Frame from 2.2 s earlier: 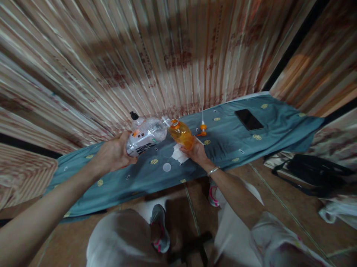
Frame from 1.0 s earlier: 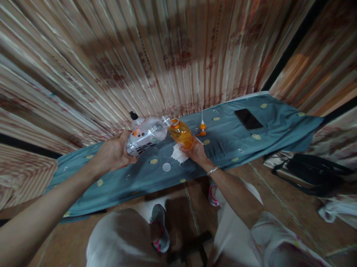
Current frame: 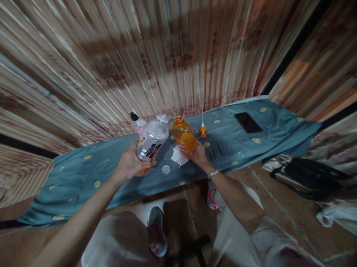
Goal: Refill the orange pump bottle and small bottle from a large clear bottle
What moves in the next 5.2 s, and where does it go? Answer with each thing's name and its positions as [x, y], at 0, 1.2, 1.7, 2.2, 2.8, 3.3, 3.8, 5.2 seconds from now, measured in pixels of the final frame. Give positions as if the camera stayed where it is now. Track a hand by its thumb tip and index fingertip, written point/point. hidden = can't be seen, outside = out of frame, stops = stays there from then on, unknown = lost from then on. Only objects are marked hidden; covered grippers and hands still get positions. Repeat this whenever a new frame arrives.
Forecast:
left hand: [151, 161]/[143, 146] [158, 161]/[147, 150] [157, 159]/[146, 151] [159, 159]/[146, 151] [151, 164]/[141, 152] [148, 164]/[139, 148] [147, 163]/[138, 146] [141, 159]/[134, 142]

